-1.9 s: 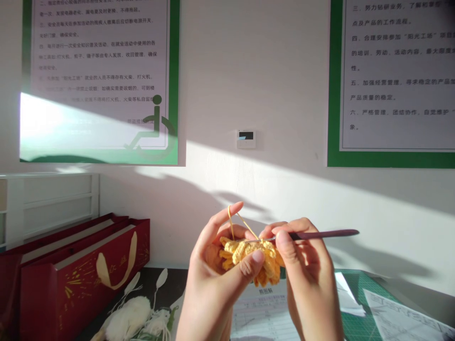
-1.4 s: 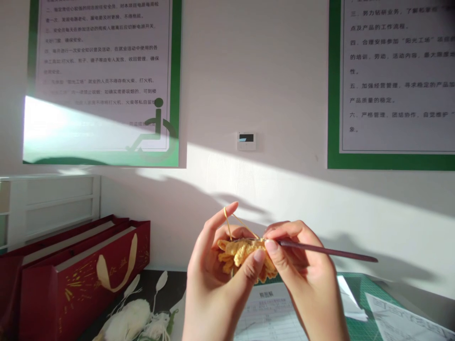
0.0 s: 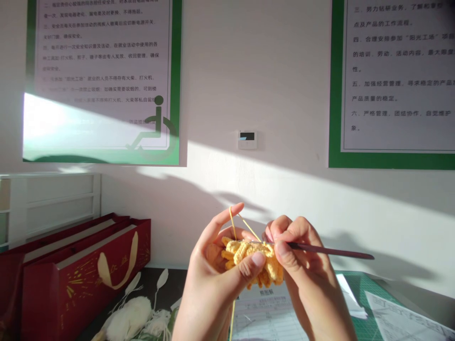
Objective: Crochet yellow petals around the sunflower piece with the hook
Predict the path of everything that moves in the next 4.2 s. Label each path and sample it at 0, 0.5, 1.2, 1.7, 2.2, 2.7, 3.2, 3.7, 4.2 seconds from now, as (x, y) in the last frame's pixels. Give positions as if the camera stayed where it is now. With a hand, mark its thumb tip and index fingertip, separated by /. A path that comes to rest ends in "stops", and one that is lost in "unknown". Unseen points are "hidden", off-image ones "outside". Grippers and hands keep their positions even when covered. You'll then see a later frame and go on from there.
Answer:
crochet hook with dark purple handle: (313, 249) (303, 253) (330, 243) (311, 295) (302, 301) (279, 272) (356, 277) (321, 240) (304, 248)
right hand: (277, 240)/(286, 248) (276, 247)/(279, 250) (301, 242)/(301, 245) (291, 270)/(292, 279) (291, 276)/(280, 271) (282, 266)/(278, 278) (313, 260)/(316, 256) (307, 238)/(298, 251) (288, 245)/(285, 251)

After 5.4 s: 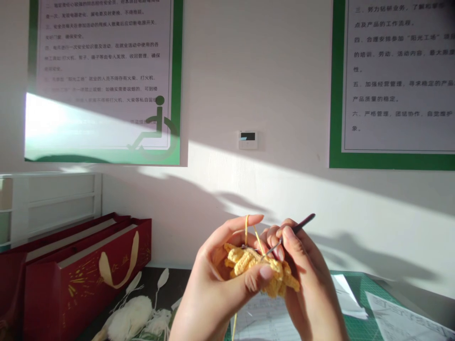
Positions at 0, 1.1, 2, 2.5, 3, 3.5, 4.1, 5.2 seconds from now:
crochet hook with dark purple handle: (288, 235) (315, 265) (321, 243) (309, 251) (312, 260) (275, 249) (308, 238) (309, 252)
yellow crocheted sunflower piece: (262, 269) (251, 261) (265, 281) (253, 263) (248, 263) (248, 261) (258, 275) (249, 265)
left hand: (281, 266)/(259, 220) (271, 249)/(240, 209) (272, 261)/(254, 216) (259, 240)/(244, 211) (277, 254)/(243, 210) (282, 257)/(239, 205) (273, 265)/(256, 215) (273, 256)/(248, 212)
right hand: (287, 232)/(282, 245) (273, 251)/(278, 253) (316, 242)/(310, 248) (280, 244)/(279, 249) (276, 248)/(277, 250) (276, 260)/(277, 261) (305, 237)/(299, 246) (274, 245)/(280, 251)

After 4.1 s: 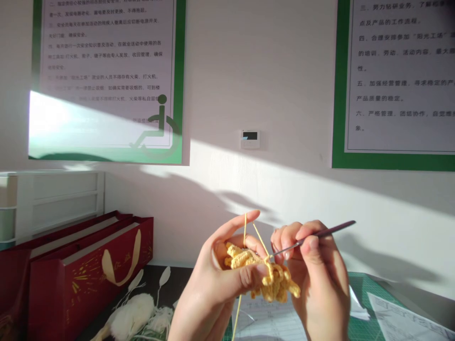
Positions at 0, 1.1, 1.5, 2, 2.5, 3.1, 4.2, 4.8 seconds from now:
crochet hook with dark purple handle: (313, 238) (314, 252) (329, 243) (300, 303) (316, 236) (315, 292) (318, 249) (319, 256)
yellow crocheted sunflower piece: (263, 275) (254, 265) (260, 274) (250, 263) (263, 286) (259, 275) (267, 303) (252, 274)
left hand: (278, 265)/(259, 215) (278, 256)/(252, 212) (270, 262)/(260, 218) (282, 255)/(258, 218) (270, 279)/(268, 235) (278, 281)/(246, 254) (271, 304)/(257, 266) (278, 289)/(243, 256)
right hand: (310, 237)/(304, 246) (279, 245)/(284, 250) (303, 242)/(300, 244) (277, 257)/(276, 254) (310, 232)/(305, 248) (275, 259)/(278, 259) (295, 251)/(295, 253) (274, 252)/(278, 252)

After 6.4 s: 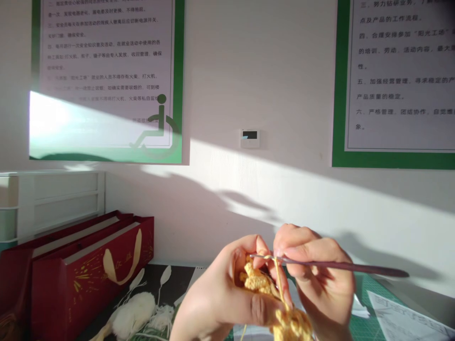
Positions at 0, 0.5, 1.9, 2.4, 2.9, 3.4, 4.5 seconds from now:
crochet hook with dark purple handle: (327, 264) (287, 237) (328, 248) (287, 237) (297, 228) (299, 220) (296, 223)
yellow crocheted sunflower piece: (274, 301) (258, 288) (271, 307) (258, 284) (269, 279) (279, 274) (280, 264)
left hand: (291, 331)/(264, 271) (277, 306)/(250, 266) outside/(265, 277) (281, 298)/(252, 264) (290, 306)/(274, 251) (229, 223)/(232, 206) unknown
right hand: (292, 264)/(294, 263) (284, 229)/(285, 249) (307, 253)/(304, 256) (276, 234)/(278, 247) (288, 228)/(285, 233) (295, 217)/(291, 222) (291, 222)/(295, 226)

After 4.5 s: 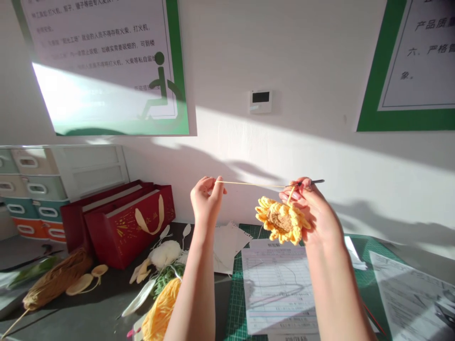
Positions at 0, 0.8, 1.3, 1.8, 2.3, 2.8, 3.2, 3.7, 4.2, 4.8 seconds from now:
crochet hook with dark purple handle: (303, 184) (258, 198) (324, 181) (326, 180) (329, 179) (328, 181) (334, 183) (330, 188) (319, 186) (321, 185)
yellow crocheted sunflower piece: (282, 220) (236, 241) (297, 220) (298, 220) (298, 221) (290, 219) (286, 224) (275, 226) (271, 228) (270, 234)
ball of yellow yarn: (162, 313) (196, 276) (291, 245) (286, 262) stops
right hand: (297, 182)/(302, 187) (250, 196)/(251, 203) (322, 177)/(317, 186) unknown

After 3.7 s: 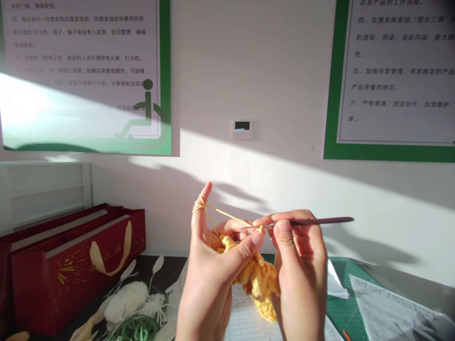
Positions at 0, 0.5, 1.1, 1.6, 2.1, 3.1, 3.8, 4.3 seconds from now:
crochet hook with dark purple handle: (299, 223) (289, 221) (291, 220) (299, 218) (328, 226) (294, 267) (273, 220) (270, 222)
yellow crocheted sunflower piece: (249, 267) (245, 270) (244, 277) (241, 278) (240, 276) (238, 272) (234, 273) (232, 270)
left hand: (264, 227)/(210, 185) (263, 230)/(209, 186) (263, 234)/(205, 186) (266, 241)/(215, 186) (266, 239)/(217, 189) (254, 229)/(200, 189) (253, 235)/(208, 186) (251, 233)/(202, 184)
right hand: (279, 219)/(277, 225) (273, 219)/(268, 227) (278, 221)/(274, 226) (294, 219)/(286, 224) (300, 231)/(297, 232) (257, 244)/(258, 245) (271, 213)/(269, 230) (262, 216)/(262, 230)

